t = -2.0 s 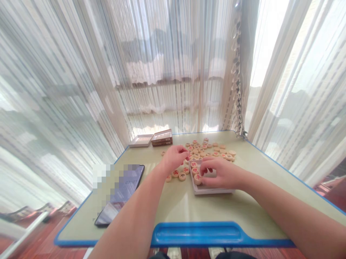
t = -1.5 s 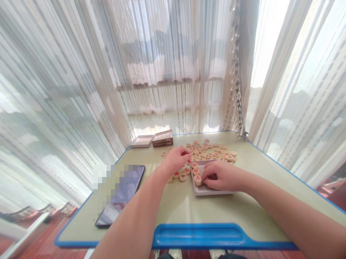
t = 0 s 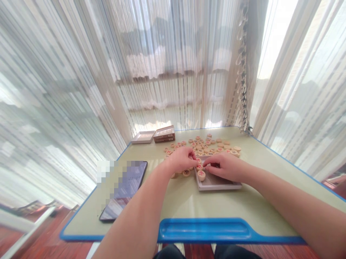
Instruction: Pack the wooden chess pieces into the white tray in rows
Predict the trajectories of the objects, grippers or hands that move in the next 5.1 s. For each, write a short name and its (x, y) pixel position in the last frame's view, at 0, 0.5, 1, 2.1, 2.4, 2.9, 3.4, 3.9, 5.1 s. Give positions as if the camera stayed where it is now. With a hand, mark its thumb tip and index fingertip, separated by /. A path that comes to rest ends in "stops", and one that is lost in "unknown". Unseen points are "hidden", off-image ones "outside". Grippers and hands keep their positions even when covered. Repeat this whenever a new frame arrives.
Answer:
left hand: (197, 164)/(194, 162) (194, 158)/(192, 159) (195, 158)/(191, 159) (195, 157)/(195, 158) (196, 157)/(196, 159) (195, 156)/(195, 160) (196, 160)/(195, 160) (198, 163)/(195, 161) (195, 161)/(196, 160)
right hand: (208, 168)/(203, 171) (209, 166)/(205, 168) (208, 166)/(201, 165) (213, 182)/(205, 188) (212, 183)/(204, 188) (211, 181)/(203, 187) (211, 167)/(204, 170) (210, 166)/(200, 164) (212, 173)/(203, 177)

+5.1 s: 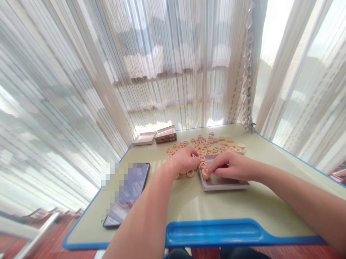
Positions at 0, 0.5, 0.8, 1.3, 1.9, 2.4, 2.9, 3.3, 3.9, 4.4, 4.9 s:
round wooden chess piece with red character: hidden hidden hidden hidden hidden hidden hidden (207, 177) (213, 184) (214, 181) (214, 181)
left hand: (199, 161)/(199, 159) (193, 156)/(199, 158) (182, 149)/(183, 153) (178, 168)/(175, 170) (177, 166)/(173, 169) (182, 172)/(176, 172) (192, 157)/(190, 155) (213, 177)/(211, 181) (214, 181)/(220, 187) (198, 176)/(201, 185) (201, 178)/(203, 186)
right hand: (217, 172)/(208, 176) (216, 180)/(209, 186) (217, 173)/(213, 179) (220, 152)/(221, 158) (220, 149)/(222, 155) (218, 150)/(219, 157) (220, 148)/(222, 156) (227, 186)/(217, 170) (220, 191)/(215, 184) (219, 183)/(218, 179) (224, 177)/(219, 176)

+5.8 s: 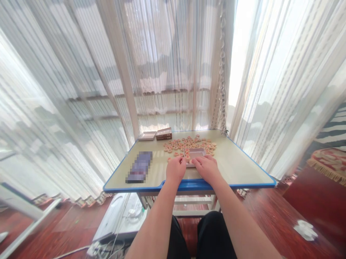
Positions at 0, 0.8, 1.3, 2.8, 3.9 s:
left hand: (184, 158)/(185, 165) (180, 157)/(183, 163) (180, 156)/(182, 162) (193, 141)/(191, 148) (179, 138)/(180, 140)
right hand: (194, 160)/(193, 164) (193, 162)/(191, 163) (190, 166)/(188, 165) (226, 164)/(217, 159) (205, 143)/(203, 146)

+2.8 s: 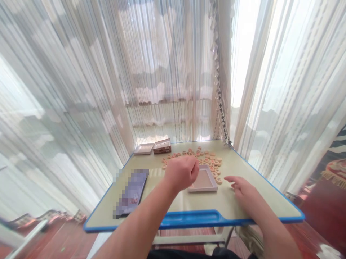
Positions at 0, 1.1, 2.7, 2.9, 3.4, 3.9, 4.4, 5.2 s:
round wooden chess piece with red horse character: hidden hidden (212, 164) (211, 162) (213, 162) (212, 162) (213, 162) (200, 178)
left hand: (195, 163)/(192, 169) (178, 154)/(179, 157) (170, 163)/(177, 159) (169, 165)/(175, 159) (167, 162)/(165, 151) (175, 162)/(179, 161) (181, 164)/(180, 170) (182, 164)/(180, 171)
right hand: (235, 187)/(224, 179) (208, 160)/(206, 162) (211, 166)/(208, 164) (211, 166)/(209, 163) (212, 164)/(209, 163) (210, 163)/(209, 163) (213, 164)/(210, 163) (204, 178)/(203, 180)

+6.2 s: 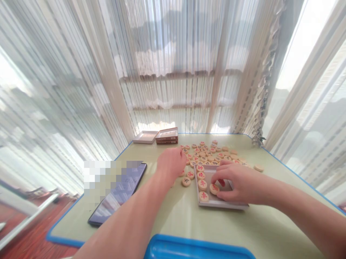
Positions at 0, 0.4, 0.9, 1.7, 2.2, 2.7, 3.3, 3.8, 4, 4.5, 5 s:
round wooden chess piece with red horse character: (214, 189) (214, 189) (204, 196) (203, 195) (203, 196) (204, 192) stops
round wooden chess piece with red character: hidden hidden hidden hidden hidden hidden hidden (187, 162) (187, 161) (189, 159) (188, 153)
left hand: (181, 153)/(181, 159) (180, 153)/(180, 160) (183, 154)/(182, 162) (184, 154)/(183, 162) (185, 155)/(183, 162) (182, 153)/(184, 158) (181, 161)/(191, 156) (175, 158)/(185, 151) (179, 162)/(191, 156) (188, 158)/(193, 160) (190, 156)/(191, 154)
right hand: (218, 191)/(218, 192) (217, 190)/(219, 192) (211, 199)/(211, 200) (210, 198)/(205, 201) (211, 195)/(207, 197) (217, 175)/(210, 173) (221, 164)/(216, 167) (221, 162)/(215, 167) stops

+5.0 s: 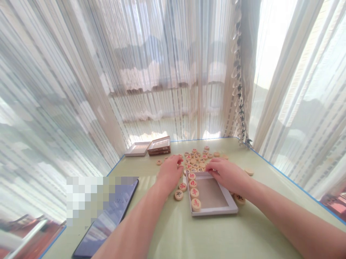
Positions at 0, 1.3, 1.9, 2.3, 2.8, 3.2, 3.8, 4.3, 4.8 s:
round wooden chess piece with red character: (180, 163) (200, 178) (200, 178) (198, 178) stops
left hand: (182, 166)/(183, 164) (188, 174)/(195, 179) (187, 173)/(192, 179) (186, 174)/(190, 179) (186, 174)/(189, 180) (186, 174)/(190, 178) (182, 171)/(188, 175) (174, 167)/(180, 168) (167, 167)/(173, 164)
right hand: (212, 169)/(207, 174) (202, 180)/(200, 178) (203, 180)/(203, 181) (202, 179)/(201, 180) (200, 179)/(199, 179) (199, 179)/(197, 179) (200, 178)/(200, 178) (204, 183)/(199, 187) (204, 184)/(197, 187)

